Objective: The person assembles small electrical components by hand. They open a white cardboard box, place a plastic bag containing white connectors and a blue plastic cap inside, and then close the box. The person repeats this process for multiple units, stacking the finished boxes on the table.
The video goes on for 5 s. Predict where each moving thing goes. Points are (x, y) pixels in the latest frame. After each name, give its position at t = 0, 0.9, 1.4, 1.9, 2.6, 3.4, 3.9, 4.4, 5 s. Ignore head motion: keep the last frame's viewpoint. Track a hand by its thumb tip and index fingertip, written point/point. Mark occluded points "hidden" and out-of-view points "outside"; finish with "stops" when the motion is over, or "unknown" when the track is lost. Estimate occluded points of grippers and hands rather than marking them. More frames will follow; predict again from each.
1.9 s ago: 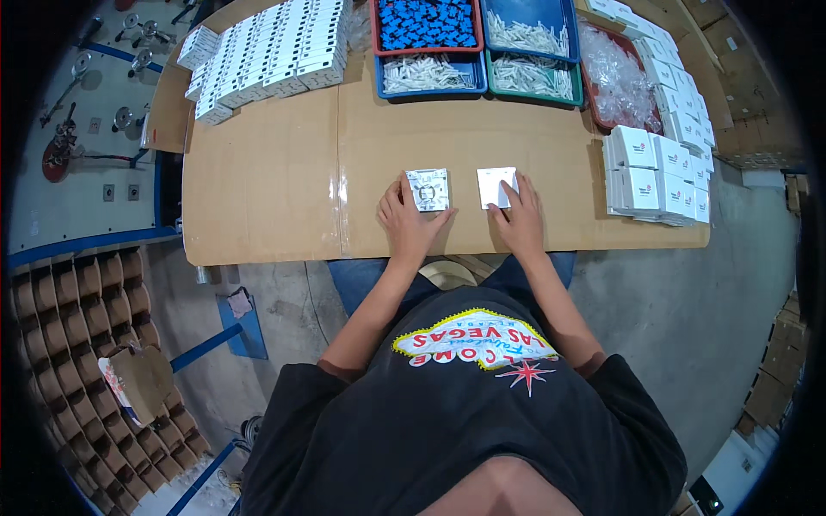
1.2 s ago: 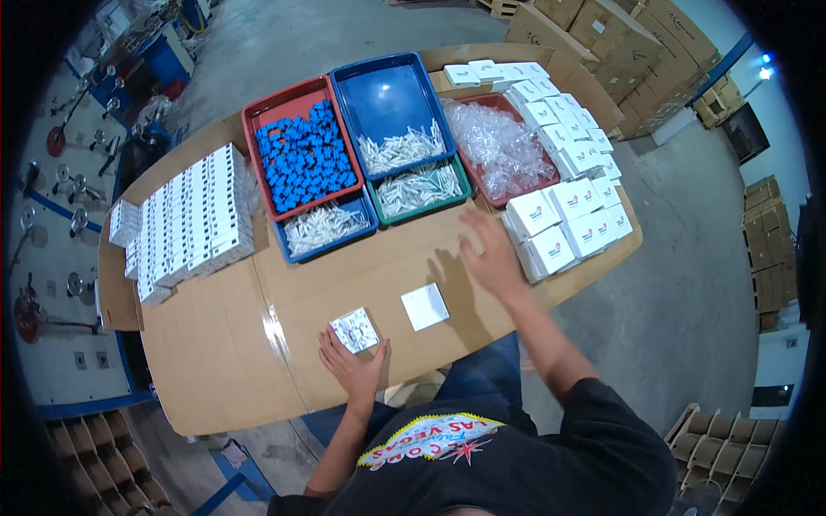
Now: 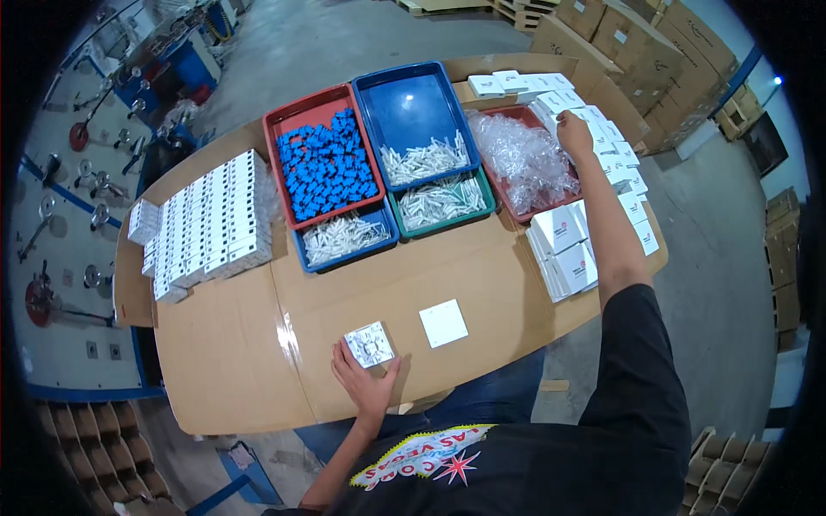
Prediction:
small clear plastic bag: hidden (537, 115) (453, 369) (431, 399) (418, 403) (421, 371) (401, 376) (395, 373) (414, 373)
left hand: (395, 361)/(342, 341) (378, 362)/(335, 346) (446, 356)/(455, 351) (404, 399)/(414, 391) (399, 403)/(396, 394) (423, 391)/(406, 361) (415, 379)/(403, 359) (408, 372)/(394, 359) (420, 374)/(406, 362)
right hand: (559, 120)/(557, 118) (547, 125)/(541, 112) (463, 362)/(454, 351) (452, 387)/(449, 375) (427, 412)/(419, 397) (422, 373)/(419, 365) (414, 375)/(413, 366) (454, 229)/(450, 223) (442, 154)/(441, 148)

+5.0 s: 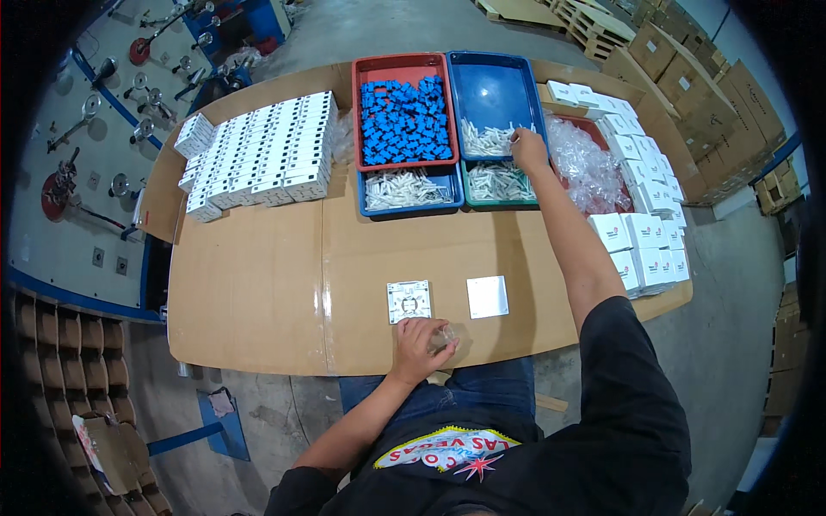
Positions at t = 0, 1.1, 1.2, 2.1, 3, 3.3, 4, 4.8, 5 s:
small clear plastic bag: (448, 339) (433, 326) (432, 325) (431, 330) (432, 330) (430, 331) (439, 342) stops
small white connector: (514, 134) (441, 317) (447, 313) hidden (432, 341) (431, 339) (438, 355) stops
small white connector: hidden hidden hidden (447, 183) (447, 293) (432, 318) hidden hidden hidden
left hand: (453, 342)/(443, 325) (447, 328)/(434, 311) (446, 327)/(433, 310) (444, 330)/(433, 314) (413, 312)/(442, 313) (414, 313)/(442, 309) (426, 323)/(451, 323) (429, 325)/(454, 330) (428, 324)/(455, 329)
right hand: (514, 143)/(513, 137) (448, 318)/(445, 312) (449, 315)/(447, 309) (453, 186)/(452, 186) (442, 300)/(441, 295) (440, 312)/(438, 310) (463, 273)/(459, 274) (507, 185)/(509, 176) (512, 180)/(514, 172)

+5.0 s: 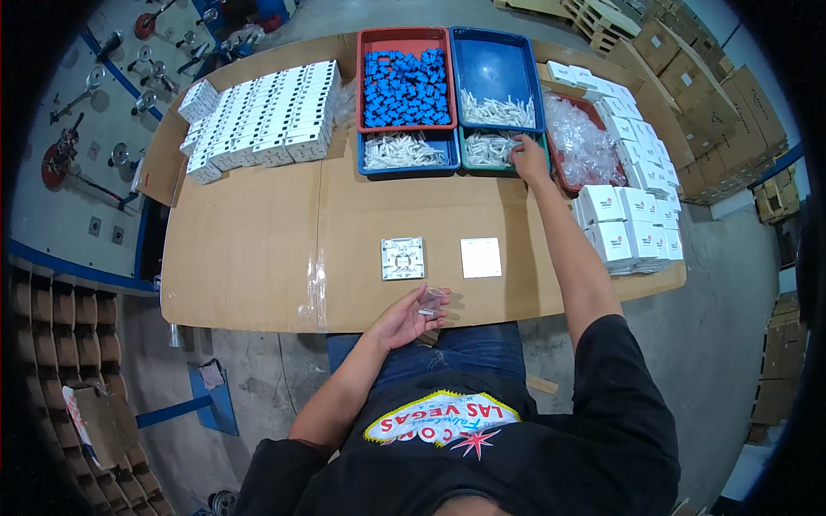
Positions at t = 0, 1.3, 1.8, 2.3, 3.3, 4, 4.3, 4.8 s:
small clear plastic bag: (430, 302) (440, 280) (437, 283) stops
small white connector: (514, 146) (446, 264) hidden hidden hidden hidden hidden hidden
small white connector: hidden hidden hidden hidden (495, 107) (505, 100) (518, 104) (480, 174)
left hand: (420, 284)/(447, 291) (427, 263)/(452, 269) (427, 265)/(450, 271) (430, 269)/(457, 280) (433, 274)/(459, 284) (433, 274)/(460, 284) (430, 270)/(458, 281) (427, 267)/(455, 279)
right hand: (508, 152)/(510, 145) (442, 265)/(447, 256) (442, 269)/(442, 267) (501, 123)/(501, 125) (497, 113)/(497, 112) (506, 102)/(508, 99) (514, 100)/(517, 96) (485, 173)/(486, 167)

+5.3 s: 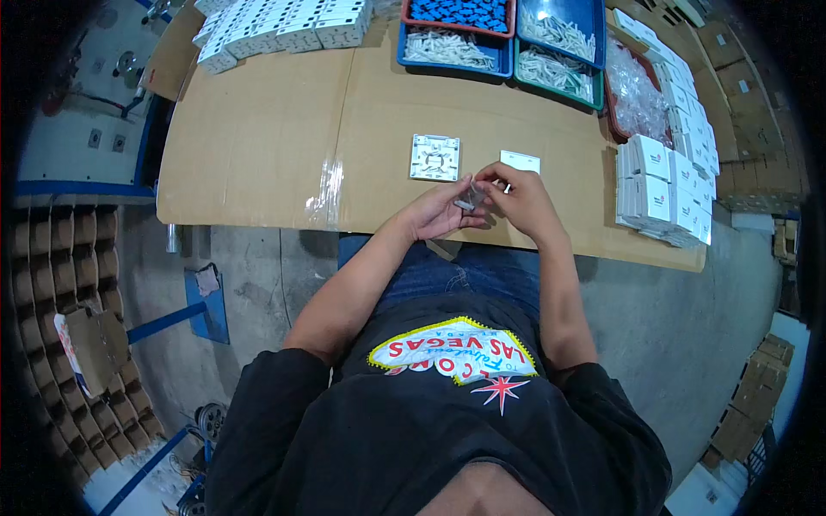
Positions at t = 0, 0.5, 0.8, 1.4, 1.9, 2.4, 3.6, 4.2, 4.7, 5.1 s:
small clear plastic bag: (469, 197) (465, 197) (467, 195) (472, 198) (468, 197) (459, 176) (467, 188) (470, 176) stops
small white connector: hidden hidden hidden (480, 56) (497, 58) (485, 156) hidden hidden hidden hidden
left hand: (464, 175)/(486, 189) (463, 174)/(484, 186) (461, 172)/(487, 188) (465, 173)/(493, 193) (459, 171)/(488, 188) (446, 152)/(478, 163) (465, 175)/(471, 178) (461, 167)/(467, 161) stops
right hand: (484, 186)/(483, 181) (469, 181)/(465, 177) (484, 161)/(474, 165) (477, 57)/(481, 53) (506, 58)/(509, 58) (502, 155)/(501, 151) (483, 184)/(484, 183) (489, 170)/(486, 157) stops

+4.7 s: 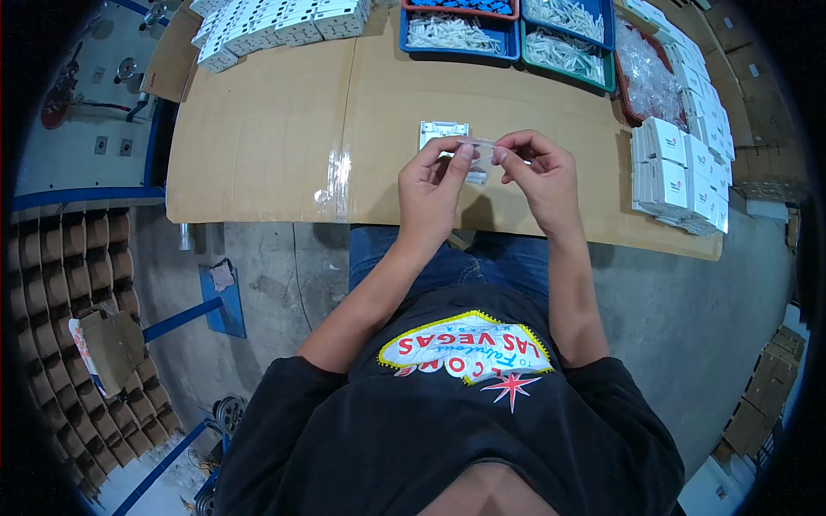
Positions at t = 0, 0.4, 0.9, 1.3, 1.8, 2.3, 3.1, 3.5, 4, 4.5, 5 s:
small clear plastic bag: (479, 160) (477, 163) (475, 163) (473, 164) (472, 166) (475, 167) (466, 169) (453, 197) (443, 148) stops
left hand: (467, 148)/(474, 144) (465, 150)/(471, 146) (465, 151)/(470, 145) (462, 150)/(469, 145) (463, 151)/(467, 146) (469, 153)/(469, 146) (457, 151)/(466, 151) (442, 186)/(455, 193) (436, 155)/(435, 138) (433, 157)/(436, 145) (437, 158)/(436, 149)
right hand: (496, 154)/(494, 146) (494, 154)/(492, 148) (488, 155)/(487, 153) (486, 157)/(485, 154) (482, 159)/(483, 154) (481, 159)/(482, 155) (479, 163)/(478, 157) (473, 191)/(465, 187) (459, 151)/(460, 144) (460, 155)/(460, 150) (459, 148)/(459, 142)

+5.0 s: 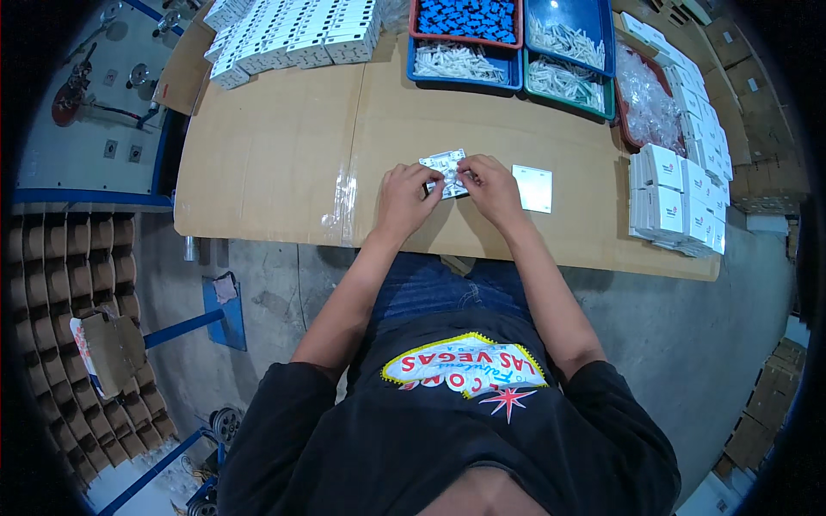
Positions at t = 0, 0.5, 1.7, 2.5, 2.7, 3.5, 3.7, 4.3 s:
blue plastic cap: hidden hidden hidden hidden outside outside outside (507, 60)
left hand: (439, 186)/(438, 178) (438, 183)/(437, 175) (440, 214)/(424, 157) (443, 215)/(426, 164) (442, 213)/(426, 166) (442, 216)/(425, 166) (442, 214)/(426, 164) (441, 212)/(424, 159)
right hand: (461, 177)/(461, 171) (463, 180)/(463, 177) (467, 180)/(466, 175) (504, 25)/(502, 20) outside outside outside (527, 79)/(504, 53)

